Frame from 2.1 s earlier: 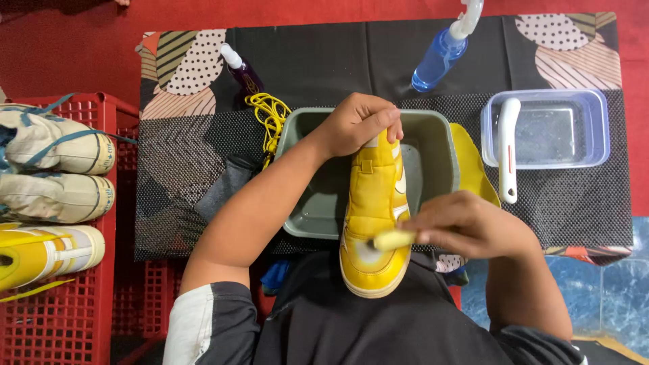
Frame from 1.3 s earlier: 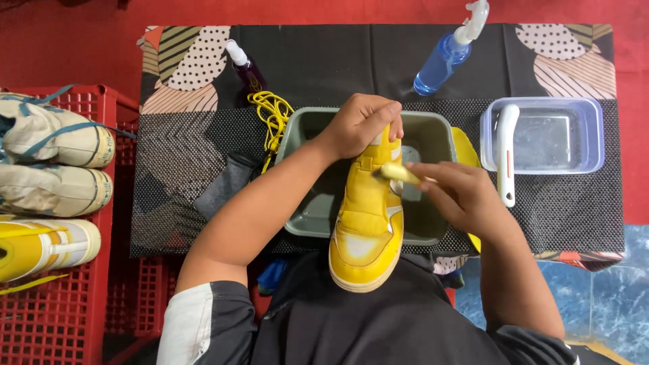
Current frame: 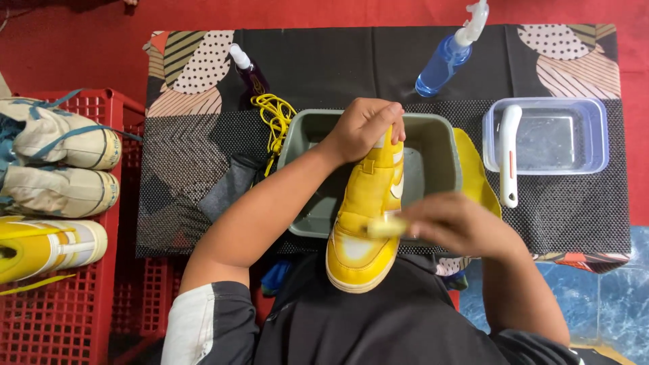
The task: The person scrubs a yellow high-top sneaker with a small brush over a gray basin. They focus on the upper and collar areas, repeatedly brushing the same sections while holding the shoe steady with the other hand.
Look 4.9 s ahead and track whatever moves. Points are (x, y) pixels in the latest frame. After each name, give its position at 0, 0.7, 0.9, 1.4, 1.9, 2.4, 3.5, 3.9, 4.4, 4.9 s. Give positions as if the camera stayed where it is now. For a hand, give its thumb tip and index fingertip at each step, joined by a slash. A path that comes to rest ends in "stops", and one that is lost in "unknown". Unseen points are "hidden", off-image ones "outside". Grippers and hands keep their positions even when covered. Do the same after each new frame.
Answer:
small yellow brush: (393, 228) (421, 169) (432, 172) (423, 158) (396, 189) (390, 198) (400, 180) (405, 168) (394, 185) (389, 193)
left hand: (396, 107)/(392, 138) (402, 125)/(397, 136) (403, 145)/(390, 133) (395, 128)/(395, 134) (395, 125)/(395, 132) (396, 125)/(395, 133) (397, 123)/(394, 130) stops
right hand: (413, 232)/(399, 218) (435, 171)/(428, 162) (441, 170)/(446, 165) (426, 160)/(439, 151) (402, 192)/(411, 176) (395, 204)/(402, 185) (405, 184)/(413, 171) (410, 171)/(417, 158) (403, 188)/(411, 177) (399, 196)/(415, 186)

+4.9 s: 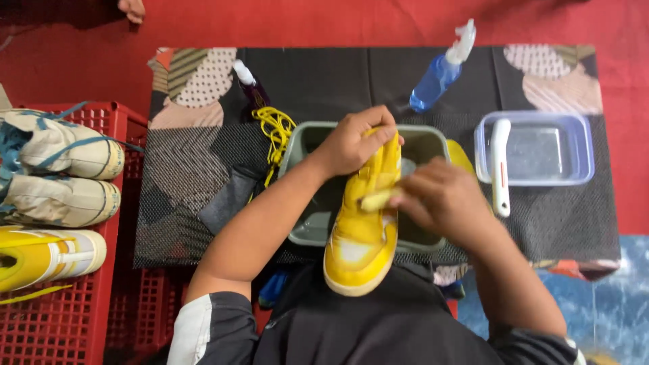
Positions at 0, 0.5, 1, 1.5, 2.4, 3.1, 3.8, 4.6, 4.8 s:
small yellow brush: (384, 200) (377, 210) (382, 202) (401, 176) (393, 184) (382, 215) (410, 166) (388, 205) (383, 222)
right hand: (394, 202)/(409, 193) (383, 216)/(400, 204) (386, 208)/(411, 197) (410, 178)/(421, 173) (401, 190)/(411, 180) (389, 221)/(395, 206) (422, 167)/(426, 162) (395, 208)/(404, 196) (392, 227)/(406, 215)

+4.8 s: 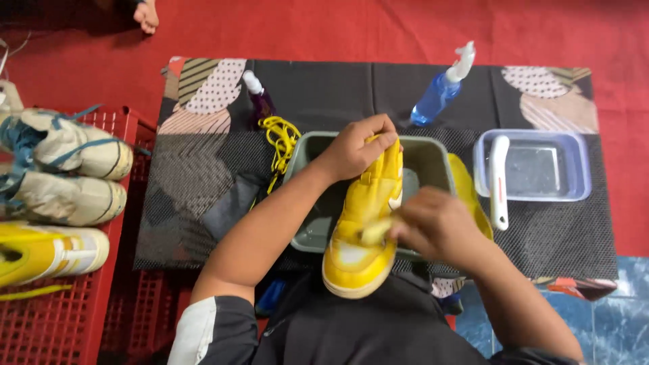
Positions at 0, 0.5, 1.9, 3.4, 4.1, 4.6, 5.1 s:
yellow and white high-top sneaker: (366, 216) (380, 220) (384, 220) stops
small yellow brush: (383, 229) (392, 199) (416, 179) (390, 224) (390, 193) (387, 191) (393, 202)
left hand: (392, 136)/(391, 141) (397, 137)/(393, 139) (395, 148)/(398, 152) (405, 146)/(386, 152) (406, 149)/(385, 156) (407, 151)/(390, 158) (408, 150)/(390, 158)
right hand: (392, 234)/(406, 223) (406, 203)/(427, 199) (434, 191)/(425, 172) (416, 236)/(394, 218) (430, 215)/(400, 187) (421, 212)/(397, 192) (427, 215)/(405, 199)

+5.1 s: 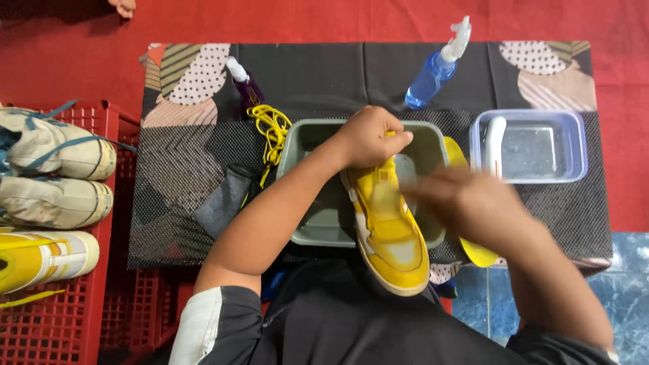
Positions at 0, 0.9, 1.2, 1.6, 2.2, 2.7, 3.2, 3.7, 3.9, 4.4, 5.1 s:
yellow and white high-top sneaker: (384, 213) (385, 212) (380, 212) (377, 211) (376, 213) (374, 212) (376, 213) (372, 211) (372, 212) (371, 212) (376, 214)
small yellow brush: (393, 193) (395, 212) (402, 182) (397, 221) (395, 220) (400, 192) (402, 193) (429, 184) (404, 215) (401, 213) (402, 191)
left hand: (408, 136)/(389, 144) (412, 126)/(385, 141) (409, 127)/(383, 140) (398, 132)/(379, 144) (388, 137)/(389, 146) (388, 135)/(388, 148) (401, 134)/(386, 149) (398, 132)/(381, 143) (398, 135)/(384, 150) (400, 135)/(383, 151) (414, 137)/(394, 145)
right hand: (428, 205)/(407, 189) (423, 220)/(397, 204) (431, 190)/(410, 171) (416, 213)/(411, 207) (412, 223)/(400, 216) (417, 199)/(410, 191) (424, 205)/(420, 195) (445, 190)/(432, 172) (422, 215)/(408, 209) (418, 215)/(399, 205) (421, 199)/(412, 188)

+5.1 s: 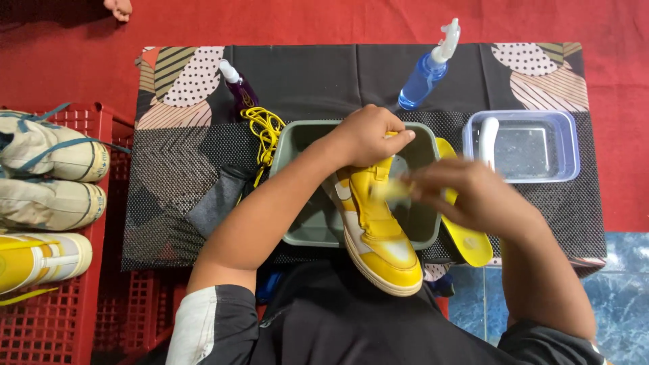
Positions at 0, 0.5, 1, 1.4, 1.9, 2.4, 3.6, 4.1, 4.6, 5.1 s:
yellow and white high-top sneaker: (373, 214) (379, 212) (380, 202) (378, 203) (377, 205) (367, 225) (369, 217) stops
small yellow brush: (399, 191) (388, 187) (385, 161) (375, 166) (370, 167) (449, 177) (543, 165) (524, 171) (540, 172) (527, 176)
left hand: (410, 136)/(390, 144) (410, 128)/(395, 137) (401, 115)/(380, 128) (398, 110)/(380, 129) (394, 107)/(379, 127) (407, 143)/(380, 151) (382, 146)/(379, 141) (379, 146)/(382, 140) (390, 151)/(386, 145) (386, 139)/(383, 150)
right hand: (418, 198)/(408, 187) (416, 201)/(394, 181) (405, 174)/(390, 157) (399, 182)/(386, 160) (392, 182)/(378, 163) (461, 184)/(453, 168) (530, 181)/(551, 168) (523, 177)/(530, 175) (542, 187)/(545, 181) (524, 191)/(537, 174)

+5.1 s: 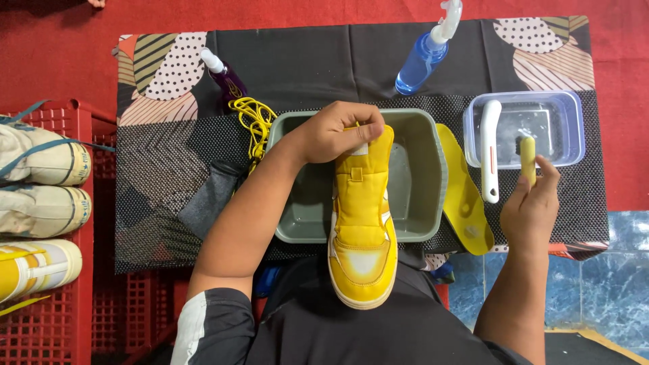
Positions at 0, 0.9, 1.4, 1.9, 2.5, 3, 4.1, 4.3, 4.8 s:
small yellow brush: (528, 162) (417, 173) (403, 150) (406, 150) (403, 143) (403, 144) (400, 143) (395, 153) (400, 149)
right hand: (525, 177)/(539, 159) (433, 167)/(440, 150) (422, 149)/(425, 144) (415, 166)/(423, 166) (421, 151)/(421, 139) (415, 159)/(414, 151) (411, 160)/(407, 151) (405, 176)/(414, 175) (407, 166)/(412, 158)

